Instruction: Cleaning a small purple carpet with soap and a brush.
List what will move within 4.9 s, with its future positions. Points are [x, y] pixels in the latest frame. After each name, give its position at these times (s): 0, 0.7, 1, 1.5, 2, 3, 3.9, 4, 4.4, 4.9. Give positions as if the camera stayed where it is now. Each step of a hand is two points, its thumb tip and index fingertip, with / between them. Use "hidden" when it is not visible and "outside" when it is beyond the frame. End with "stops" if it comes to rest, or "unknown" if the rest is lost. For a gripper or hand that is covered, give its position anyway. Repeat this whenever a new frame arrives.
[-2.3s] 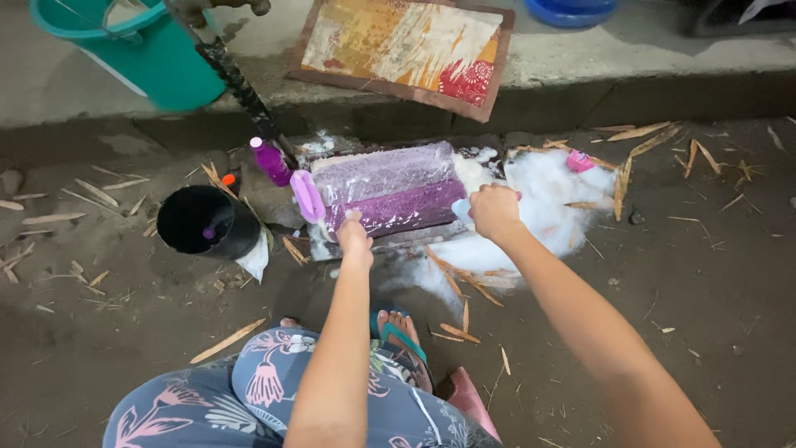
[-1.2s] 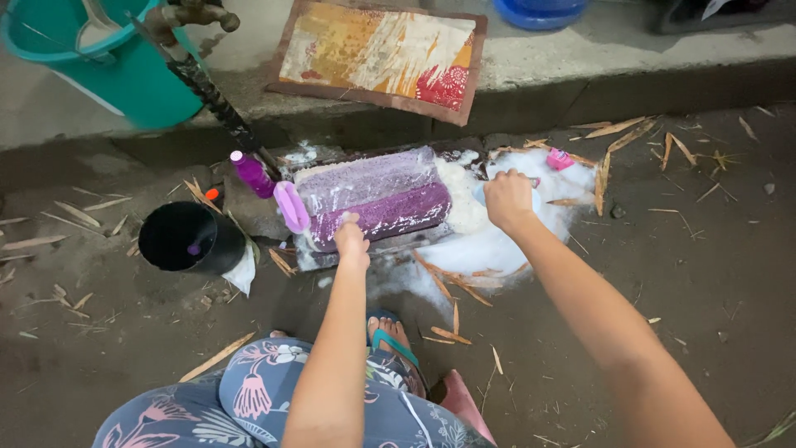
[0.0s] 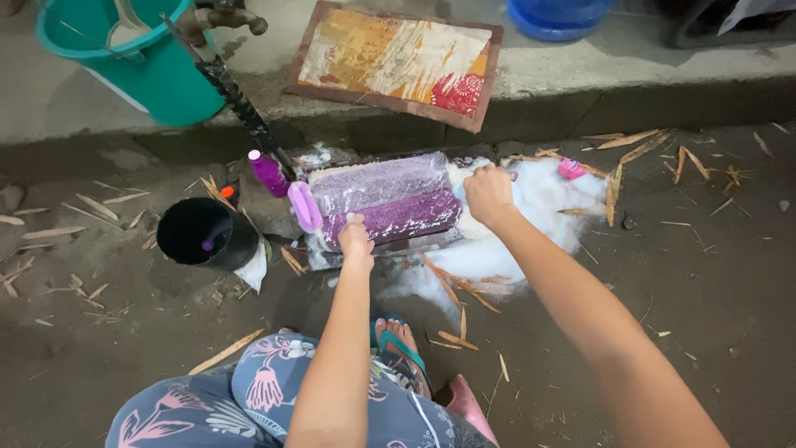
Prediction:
light purple scrub brush: [305, 207] [306, 207] [306, 208] [304, 207] [306, 207] [321, 202] [366, 213] [403, 204] [432, 183] [412, 209]
white bottle with pink label: [479, 188] [442, 196] [431, 194] [439, 193] [372, 211] [272, 205] [261, 197] stops
left hand: [361, 222]/[363, 216] [343, 226]/[345, 217] [331, 224]/[334, 217] [324, 226]/[329, 222] [300, 219]/[305, 220] [300, 200]/[268, 211] [356, 233]/[344, 194] [363, 239]/[356, 199] [377, 233]/[366, 195] [371, 234]/[363, 197]
right hand: [476, 195]/[476, 194] [440, 199]/[447, 194] [431, 200]/[434, 195] [438, 192]/[439, 191] [381, 225]/[389, 204] [318, 214]/[329, 193] [371, 228]/[366, 203] [400, 215]/[399, 209] [420, 196]/[422, 177] [422, 193]/[433, 184]

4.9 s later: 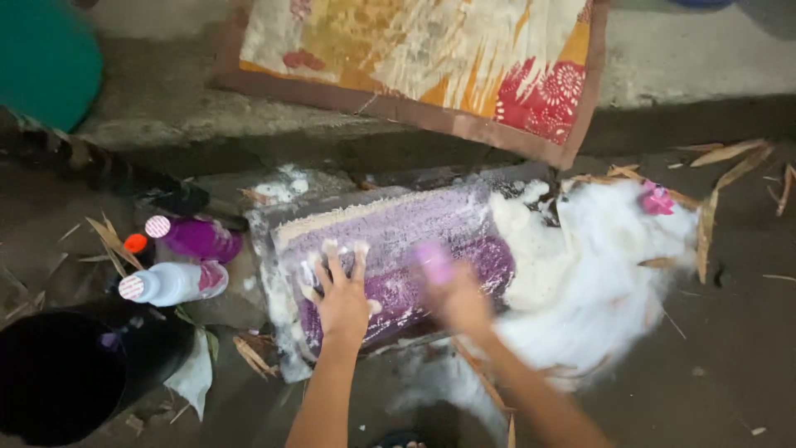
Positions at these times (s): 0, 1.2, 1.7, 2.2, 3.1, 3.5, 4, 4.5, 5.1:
light purple scrub brush: [434, 264] [444, 277] [482, 227] [429, 279] [550, 253] [499, 263] [420, 306] [484, 258] [438, 274]
left hand: [374, 307]/[360, 248] [380, 304]/[362, 251] [377, 308]/[361, 253] [375, 310]/[360, 255] [373, 306]/[358, 252] [374, 309]/[359, 253] [374, 310]/[361, 253] [376, 307]/[360, 251] [359, 312]/[344, 258]
right hand: [452, 241]/[466, 223] [467, 258]/[492, 248] [465, 249]/[470, 221] [461, 248]/[486, 241] [518, 263]/[526, 258] [471, 280]/[480, 262] [478, 281]/[485, 274] [452, 269]/[465, 264] [424, 293]/[428, 273]

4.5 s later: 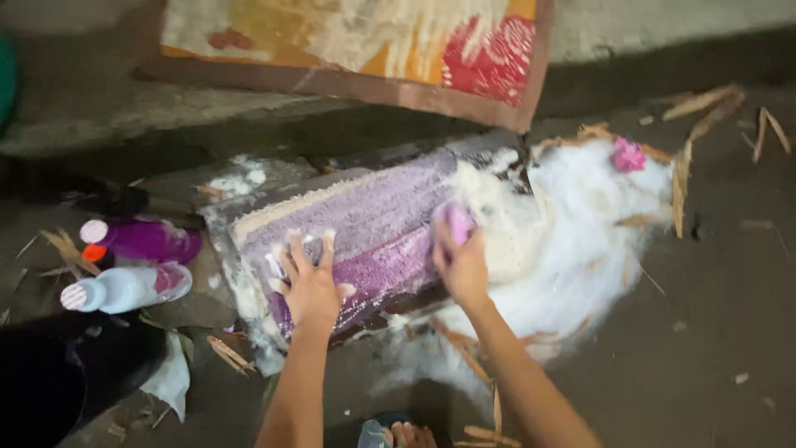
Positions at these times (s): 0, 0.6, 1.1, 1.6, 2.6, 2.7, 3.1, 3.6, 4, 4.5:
light purple scrub brush: [455, 227] [411, 247] [461, 202] [342, 238] [334, 253] [328, 237] [322, 238] [288, 218] [299, 221] [268, 192]
left hand: [349, 284]/[328, 230] [333, 292]/[312, 238] [327, 293]/[301, 244] [329, 296]/[297, 253] [321, 297]/[286, 259] [323, 297]/[288, 258] [325, 296]/[293, 257] [327, 302]/[288, 266] [327, 299]/[292, 265] [318, 300]/[300, 283]
right hand: [423, 240]/[438, 235] [398, 267]/[401, 247] [411, 235]/[412, 208] [352, 253]/[337, 215] [323, 275]/[303, 243] [319, 261]/[298, 228] [312, 260]/[291, 236] [297, 249]/[270, 222] [299, 252]/[280, 228] [278, 235]/[254, 206]

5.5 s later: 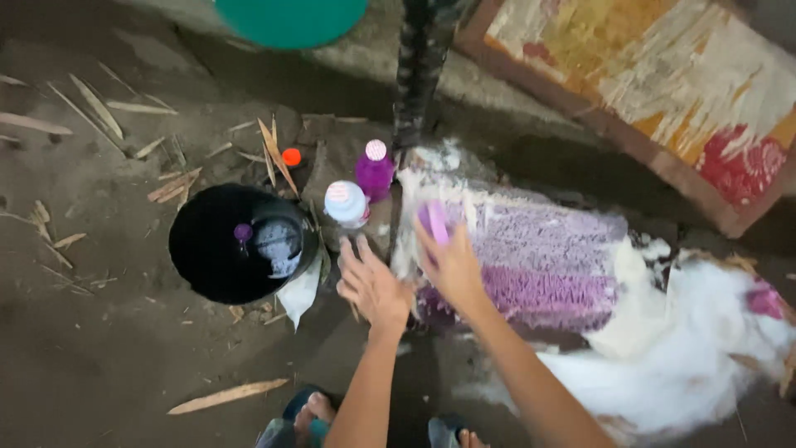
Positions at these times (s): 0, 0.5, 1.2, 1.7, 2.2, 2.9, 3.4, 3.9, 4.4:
light purple scrub brush: [434, 224] [445, 267] [456, 288] [493, 283] [498, 285] [528, 298] [571, 261] [534, 262] [470, 274]
left hand: [415, 281]/[357, 240] [412, 280]/[377, 239] [404, 244]/[419, 230] [401, 253]/[417, 233] [412, 256]/[419, 235] [410, 254]/[416, 229] [429, 291]/[435, 235] [425, 283]/[431, 248] [426, 282]/[428, 244]
right hand: [425, 254]/[417, 219] [433, 282]/[425, 248] [420, 324]/[423, 294] [455, 306]/[462, 289] [470, 304]/[495, 282] [505, 319]/[513, 287] [543, 258]/[552, 265] [510, 275]/[525, 261] [500, 297]/[500, 270]

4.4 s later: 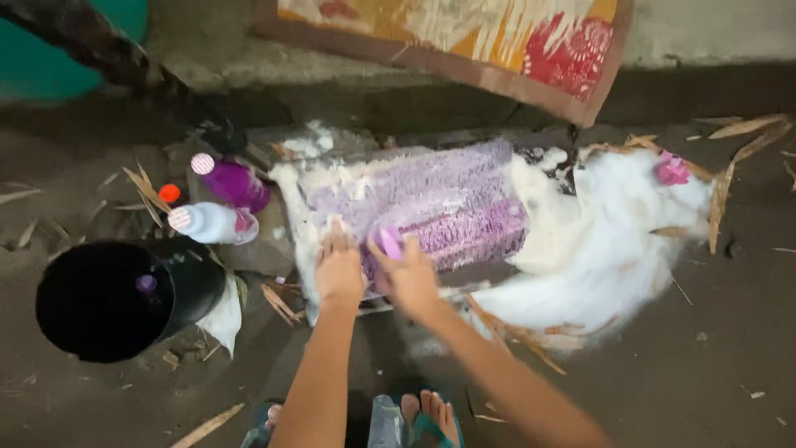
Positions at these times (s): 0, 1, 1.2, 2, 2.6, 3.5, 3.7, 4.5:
light purple scrub brush: [388, 245] [444, 215] [391, 236] [435, 230] [429, 245] [495, 193] [366, 230] [385, 213]
left hand: [353, 266]/[344, 228] [343, 272]/[339, 229] [347, 279]/[338, 226] [371, 293]/[372, 227] [371, 258]/[377, 229] [375, 272]/[342, 221] [358, 276]/[335, 223] [347, 279]/[310, 232]
right hand: [423, 258]/[416, 232] [423, 242]/[426, 209] [380, 279]/[370, 243] [425, 253]/[429, 237] [457, 237]/[465, 219] [451, 216]/[447, 200] [406, 232]/[406, 214] [386, 241]/[372, 210]

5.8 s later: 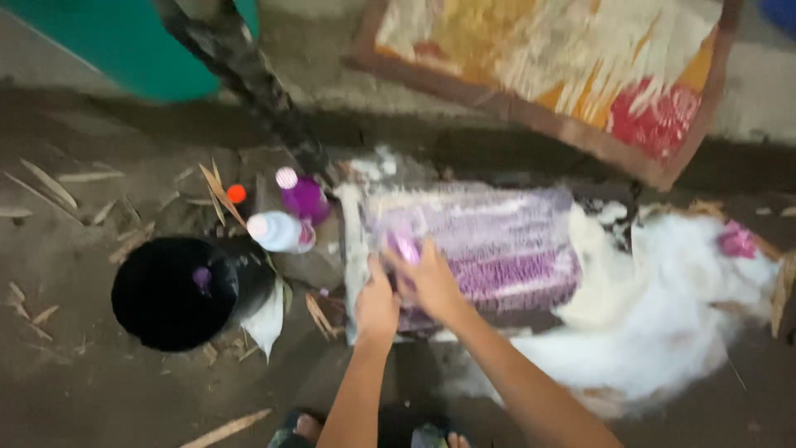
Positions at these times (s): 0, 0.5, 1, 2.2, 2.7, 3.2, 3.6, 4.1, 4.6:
light purple scrub brush: [403, 245] [409, 242] [438, 248] [450, 241] [472, 221] [488, 240] [502, 184] [500, 217] [457, 226]
left hand: [394, 289]/[372, 249] [396, 294]/[372, 258] [394, 282]/[380, 246] [399, 262]/[405, 232] [400, 262]/[407, 227] [403, 259]/[405, 223] [401, 259]/[405, 226] [397, 265]/[406, 232] [385, 281]/[402, 227]
right hand: [400, 259]/[380, 228] [404, 269]/[384, 235] [424, 262]/[412, 225] [436, 253]/[433, 215] [453, 243]/[456, 204] [470, 255]/[472, 219] [479, 205]/[490, 178] [481, 230]/[491, 208] [448, 260]/[442, 229]

